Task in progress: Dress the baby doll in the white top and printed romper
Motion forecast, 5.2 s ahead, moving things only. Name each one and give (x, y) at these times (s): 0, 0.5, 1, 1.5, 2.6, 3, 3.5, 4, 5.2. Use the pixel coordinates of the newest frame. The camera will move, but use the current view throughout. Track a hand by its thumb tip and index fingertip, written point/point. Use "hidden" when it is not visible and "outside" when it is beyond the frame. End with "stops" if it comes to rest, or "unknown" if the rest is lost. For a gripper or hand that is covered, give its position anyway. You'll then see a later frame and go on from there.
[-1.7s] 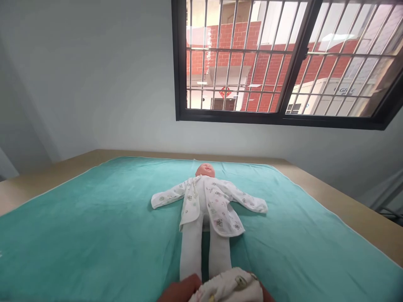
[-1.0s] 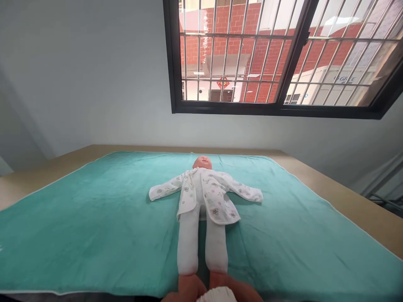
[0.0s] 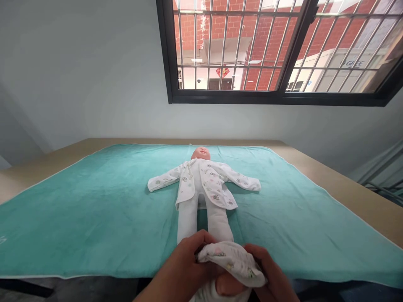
white printed baby pants: (228, 264) (223, 246) (212, 245) (203, 250) (200, 230) (198, 232) (196, 232) (195, 232) (199, 229)
left hand: (226, 266)/(220, 256) (214, 245)/(218, 236) (205, 241)/(202, 240) (179, 237)/(173, 240) (194, 222)/(197, 212) (193, 187)/(192, 196) (187, 199)/(191, 193) (184, 192)/(196, 191) (193, 229)/(193, 197)

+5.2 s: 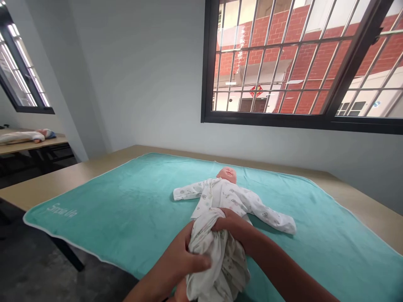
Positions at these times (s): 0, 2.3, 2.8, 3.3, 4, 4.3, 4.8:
white printed baby pants: (215, 256) hidden (186, 256) (199, 231) stops

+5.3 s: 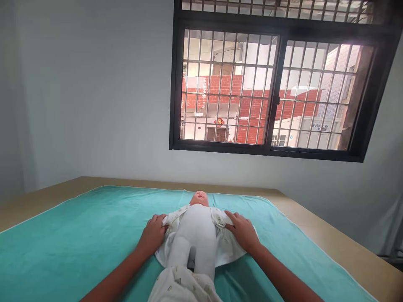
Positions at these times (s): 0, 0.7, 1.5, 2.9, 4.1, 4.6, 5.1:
white printed baby pants: (184, 287) (184, 287) (181, 297) (191, 286) (190, 277) (192, 287) (189, 289)
white long-sleeved baby top: (200, 231) (198, 225) stops
left hand: (163, 225)/(166, 217) (174, 239)/(180, 232) (182, 288)/(185, 285) (171, 252)/(171, 249) (176, 260)/(175, 259) (177, 252)/(173, 250) (181, 245)/(176, 238)
right hand: (228, 225)/(224, 214) (224, 239)/(212, 227) (191, 299)/(198, 289) (218, 247)/(208, 227) (218, 245)/(215, 231) (216, 256)/(218, 247) (214, 251)/(214, 245)

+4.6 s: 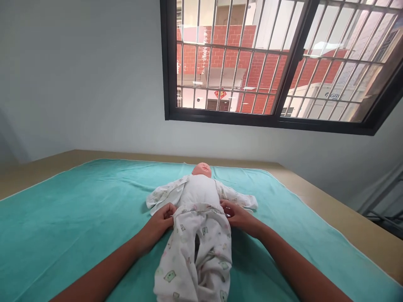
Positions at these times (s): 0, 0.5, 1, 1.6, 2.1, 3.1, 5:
white printed baby pants: (196, 252) (193, 253) (194, 253) (194, 253) (195, 253) (197, 235) (200, 224)
left hand: (179, 219)/(176, 218) (183, 214)/(178, 207) (181, 208)/(178, 206) (179, 208)/(178, 209) (179, 208)/(178, 212) (181, 192)/(177, 197) (181, 214)/(185, 208)
right hand: (220, 223)/(222, 215) (217, 218)/(218, 213) (220, 211)/(225, 208) (221, 211)/(221, 208) (223, 203)/(225, 209) (218, 193)/(221, 198) unknown

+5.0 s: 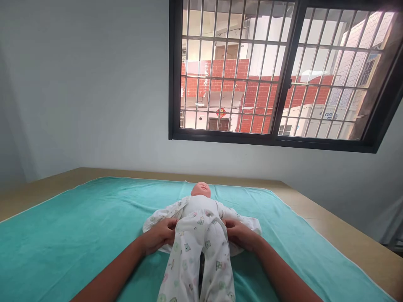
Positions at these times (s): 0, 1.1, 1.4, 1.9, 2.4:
left hand: (180, 239)/(184, 233) (183, 230)/(177, 225) (184, 223)/(184, 223) (189, 221)/(185, 222) (190, 201)/(186, 204)

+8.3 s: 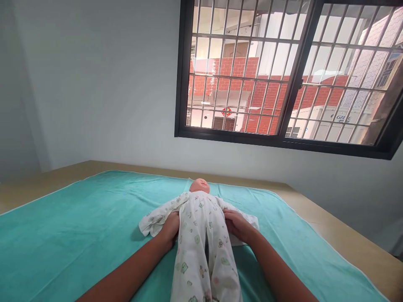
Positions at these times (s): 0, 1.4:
white printed baby pants: (203, 243) (202, 225)
left hand: (190, 214)/(193, 215) (185, 202)/(184, 205)
right hand: (220, 214)/(219, 217) (217, 205)/(220, 208)

